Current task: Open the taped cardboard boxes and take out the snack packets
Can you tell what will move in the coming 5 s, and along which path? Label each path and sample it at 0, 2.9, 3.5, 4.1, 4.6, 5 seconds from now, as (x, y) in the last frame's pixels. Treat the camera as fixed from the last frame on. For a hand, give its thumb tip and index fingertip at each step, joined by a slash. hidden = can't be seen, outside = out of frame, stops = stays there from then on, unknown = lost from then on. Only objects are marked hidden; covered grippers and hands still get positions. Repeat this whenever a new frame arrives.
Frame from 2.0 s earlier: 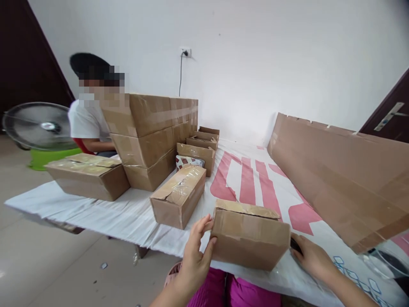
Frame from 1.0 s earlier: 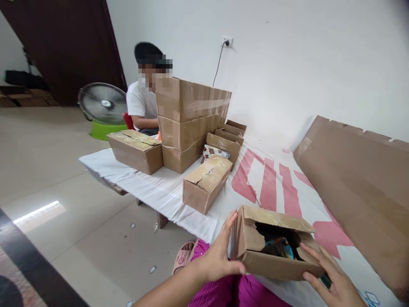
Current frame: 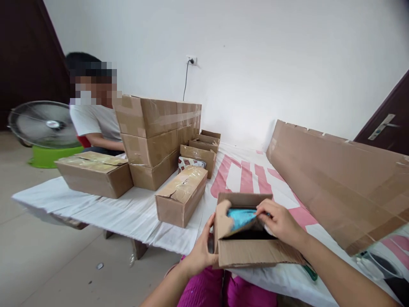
taped cardboard box: (251, 232) (247, 183) stops
colorful snack bag: (244, 220) (264, 234) (236, 200) (234, 202) (228, 208) (230, 206)
taped cardboard box: (183, 195) (183, 195) (183, 195) (183, 195) (183, 195) (160, 208)
left hand: (226, 257)/(216, 212) (239, 228)/(241, 211) (227, 203)/(219, 191) (223, 206)/(217, 192) (204, 213)/(197, 197) (143, 215)/(138, 200)

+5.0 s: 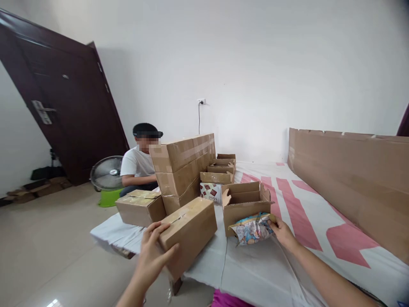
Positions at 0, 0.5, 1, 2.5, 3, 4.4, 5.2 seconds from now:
taped cardboard box: (247, 205) (223, 197) (220, 196) (225, 182) stops
colorful snack bag: (253, 229) (227, 217) (223, 216) (223, 194) stops
taped cardboard box: (187, 234) (221, 263) (233, 253) (238, 255) (252, 258) stops
taped cardboard box: hidden (131, 184) (131, 184) (131, 184) (131, 184) (144, 209) (154, 236)
left hand: (175, 241)/(170, 227) (191, 279)/(198, 251) (211, 222)/(199, 206) (201, 222)/(201, 221) (211, 257)/(214, 251) (156, 212)/(146, 205) (130, 249)/(134, 244)
right hand: (267, 219)/(263, 217) (241, 211)/(239, 210) (235, 222)/(236, 209) (278, 252)/(268, 229) (268, 269)/(275, 236) (280, 279)/(278, 257) (279, 277)/(278, 258)

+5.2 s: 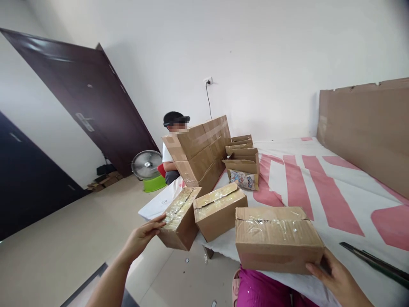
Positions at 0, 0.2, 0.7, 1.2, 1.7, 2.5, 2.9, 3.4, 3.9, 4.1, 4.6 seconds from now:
taped cardboard box: (278, 240) (277, 238) (283, 240) (309, 255) (305, 255) (308, 254) (307, 252) (311, 253) (299, 250) (293, 249) (299, 258)
taped cardboard box: (180, 218) (194, 213) (194, 210) stops
green utility knife: (376, 263) (376, 263) (376, 263) (394, 269) (296, 225) (408, 243) (400, 279) outside stops
left hand: (162, 229)/(166, 224) (175, 220)/(180, 217) (256, 256)/(249, 229) (275, 267)/(272, 245) (277, 267)/(271, 245) (273, 264)/(271, 245) (268, 259)/(263, 236) (263, 260)/(269, 254) (279, 282)/(271, 253) (259, 247)/(258, 239) (268, 260)/(272, 253)
right hand: (307, 260)/(305, 240) (309, 258)/(306, 242) (318, 268)/(316, 246) (386, 267)/(381, 258) (322, 230)/(292, 219) outside/(395, 223) (391, 277)/(362, 257) (352, 273)/(336, 224) (333, 287)/(319, 267) (344, 247)/(327, 234) (349, 291)/(322, 269)

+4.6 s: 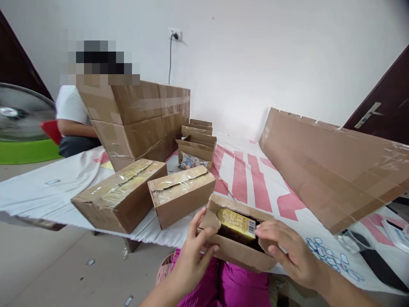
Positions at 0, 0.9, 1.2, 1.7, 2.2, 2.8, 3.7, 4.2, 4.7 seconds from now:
taped cardboard box: (238, 234) (249, 232) (249, 233) (255, 233) (271, 242) (271, 242) (265, 234) (256, 210) (253, 207)
yellow snack box: (237, 223) (243, 228) (252, 220) (276, 211) (299, 205) (258, 160) (255, 211) (253, 242) (253, 238)
left hand: (211, 241)/(217, 234) (216, 247)/(225, 238) (218, 243)/(223, 236) (225, 247)/(226, 218) (259, 203)/(252, 180) (251, 154)/(248, 152) (211, 250)/(210, 201) (222, 258)/(220, 206) (227, 249)/(218, 209)
right hand: (270, 249)/(256, 238) (255, 248)/(253, 226) (263, 230)/(262, 214) (295, 208)/(289, 196) (310, 210)/(291, 183) (260, 168)/(263, 160) unknown

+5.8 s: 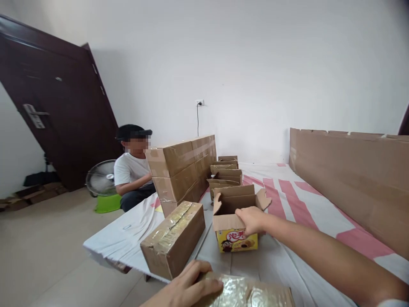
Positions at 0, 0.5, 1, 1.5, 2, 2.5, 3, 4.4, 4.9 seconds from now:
taped cardboard box: (238, 213) (225, 196) (222, 185) (227, 188) stops
taped cardboard box: hidden hidden (243, 255) (284, 281) (296, 291) (295, 295) (295, 290) (289, 279) (289, 281)
green utility knife: outside outside outside outside (360, 298) (279, 266) (312, 275) outside outside
yellow snack box: (238, 240) (224, 213) (218, 202) (223, 203) stops
right hand: (246, 240)/(240, 219) (229, 216)/(227, 200) (220, 205)/(220, 189) (293, 234)/(291, 239) (353, 293)/(356, 293) (293, 272)/(268, 259) (331, 279)/(314, 276) (301, 277)/(299, 287) (300, 289)/(294, 297)

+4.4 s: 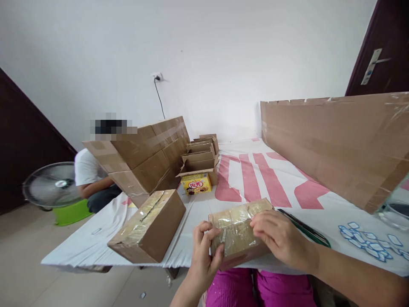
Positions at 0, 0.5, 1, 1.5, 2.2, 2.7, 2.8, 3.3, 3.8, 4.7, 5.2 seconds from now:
taped cardboard box: (242, 233) (242, 234) (243, 233) (252, 237) stops
left hand: (217, 242)/(220, 233) (218, 247)/(223, 235) (217, 245)/(221, 234) (218, 249)/(225, 236) (218, 242)/(224, 224) stops
right hand: (258, 227)/(256, 235) (257, 236)/(253, 243) (257, 254)/(254, 247) (265, 196)/(262, 200) (248, 222)/(243, 224) (248, 207)/(250, 211) (248, 206)/(249, 210) (242, 204)/(238, 204) (240, 213)/(239, 218) (240, 220)/(242, 224) (240, 221)/(239, 222)

